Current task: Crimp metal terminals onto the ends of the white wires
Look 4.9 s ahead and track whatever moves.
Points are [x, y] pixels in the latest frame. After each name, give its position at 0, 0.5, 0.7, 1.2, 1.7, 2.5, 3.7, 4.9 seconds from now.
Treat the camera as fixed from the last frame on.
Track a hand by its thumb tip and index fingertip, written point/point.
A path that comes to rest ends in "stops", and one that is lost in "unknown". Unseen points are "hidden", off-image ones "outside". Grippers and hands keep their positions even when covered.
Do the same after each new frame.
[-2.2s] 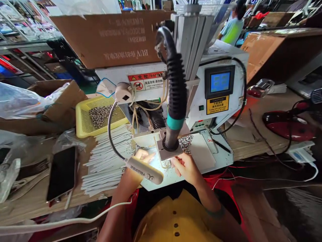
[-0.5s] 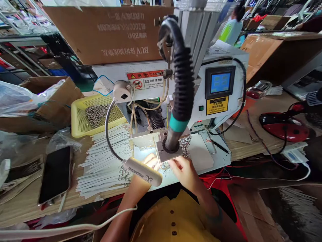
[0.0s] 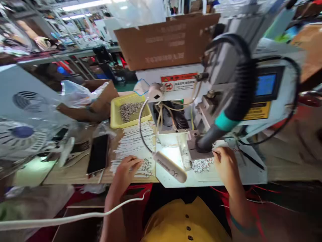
white wire: hidden hidden [137, 150] [175, 161] [175, 162] [176, 162] hidden hidden
small metal terminal: hidden [215, 151] [213, 151] [188, 162] [187, 164] [186, 163] hidden hidden
small metal terminal: hidden hidden hidden hidden hidden hidden [211, 158] [192, 161]
left hand: [141, 161]/[143, 162] [139, 149]/[144, 149] [141, 149]/[145, 147] [179, 160]/[179, 170] [179, 161]/[175, 169] [175, 162]/[175, 170] [143, 151]/[146, 151] unknown
right hand: [214, 151]/[212, 152] [217, 154]/[213, 148] [215, 153]/[211, 152] [189, 158]/[193, 166] [188, 160]/[194, 166] [191, 160]/[195, 171] [212, 157]/[214, 157] [193, 159]/[195, 166]

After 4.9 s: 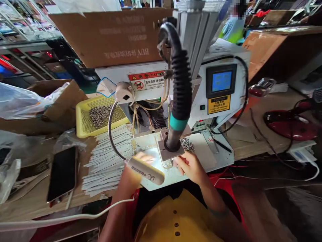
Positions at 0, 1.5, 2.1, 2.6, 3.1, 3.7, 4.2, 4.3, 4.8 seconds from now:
white wire: hidden hidden hidden [128, 158] [158, 163] [158, 164] [157, 164] [119, 169] hidden
small metal terminal: hidden hidden [196, 152] [180, 160] [170, 162] [170, 163] [170, 164] [129, 165] hidden
right hand: [174, 157]/[177, 163] [181, 161]/[180, 167] [197, 156]/[197, 154] [181, 160]/[182, 165] [169, 157]/[175, 164] [169, 159]/[174, 164] [176, 162]/[176, 169] [188, 158]/[187, 163] [196, 150]/[196, 150]

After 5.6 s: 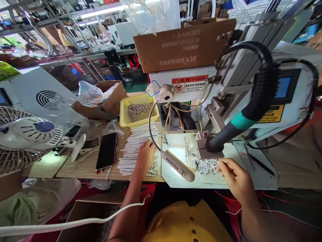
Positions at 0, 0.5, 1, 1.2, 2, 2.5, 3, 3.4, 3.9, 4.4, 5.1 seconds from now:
white wire: hidden [143, 147] [142, 148] [142, 147] [181, 160] [182, 161] [184, 163] [183, 161] [139, 161] hidden hidden
small metal terminal: [218, 161] [217, 161] [217, 161] [217, 161] [199, 162] [195, 163] [196, 165] [194, 163] [150, 160] hidden hidden
small metal terminal: hidden hidden hidden hidden hidden hidden hidden hidden hidden [214, 165] [195, 162]
left hand: [155, 149]/[158, 151] [149, 146]/[152, 144] [148, 147]/[149, 147] [147, 145]/[149, 144] [176, 160]/[179, 166] [186, 160]/[184, 171] [188, 161]/[182, 170] [188, 162]/[187, 171] [146, 160]/[149, 159] [148, 150]/[153, 151] [187, 160]/[186, 169]
right hand: [220, 164]/[218, 165] [218, 165]/[216, 164] [219, 165]/[217, 166] [220, 165]/[217, 165] [202, 161]/[202, 169] [196, 159]/[199, 167] [195, 161]/[201, 167] [198, 162]/[199, 171] [223, 157]/[223, 158] [216, 166]/[216, 172] [195, 159]/[200, 168]

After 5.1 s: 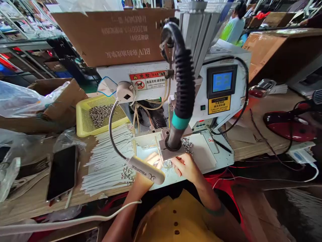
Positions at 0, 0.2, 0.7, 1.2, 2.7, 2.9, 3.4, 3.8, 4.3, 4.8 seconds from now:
white wire: hidden hidden hidden hidden hidden [158, 162] [158, 163] [158, 163] [106, 164] hidden
small metal terminal: hidden hidden hidden hidden [173, 159] [170, 160] [170, 163] [169, 163] [118, 158] hidden
left hand: [161, 160]/[162, 170] [161, 160]/[159, 171] [162, 160]/[157, 172] [153, 166]/[158, 172] unknown
right hand: [169, 157]/[174, 165] [169, 158]/[174, 164] [169, 159]/[174, 164] [175, 163]/[176, 169] [175, 156]/[177, 162] [169, 157]/[174, 164] [169, 158]/[174, 163] [170, 157]/[174, 162] [195, 148]/[193, 150] [194, 148]/[192, 147]

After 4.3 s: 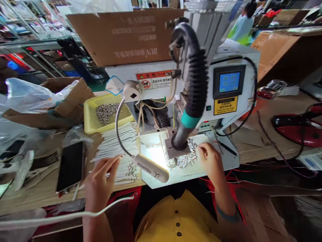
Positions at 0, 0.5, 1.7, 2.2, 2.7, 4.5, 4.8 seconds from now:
left hand: [119, 164]/[123, 159] [126, 159]/[130, 160] [164, 159]/[165, 168] [166, 158]/[163, 171] [153, 162]/[156, 171] unknown
right hand: [199, 148]/[196, 150] [197, 149]/[196, 147] [173, 157]/[177, 163] [173, 157]/[175, 161] unknown

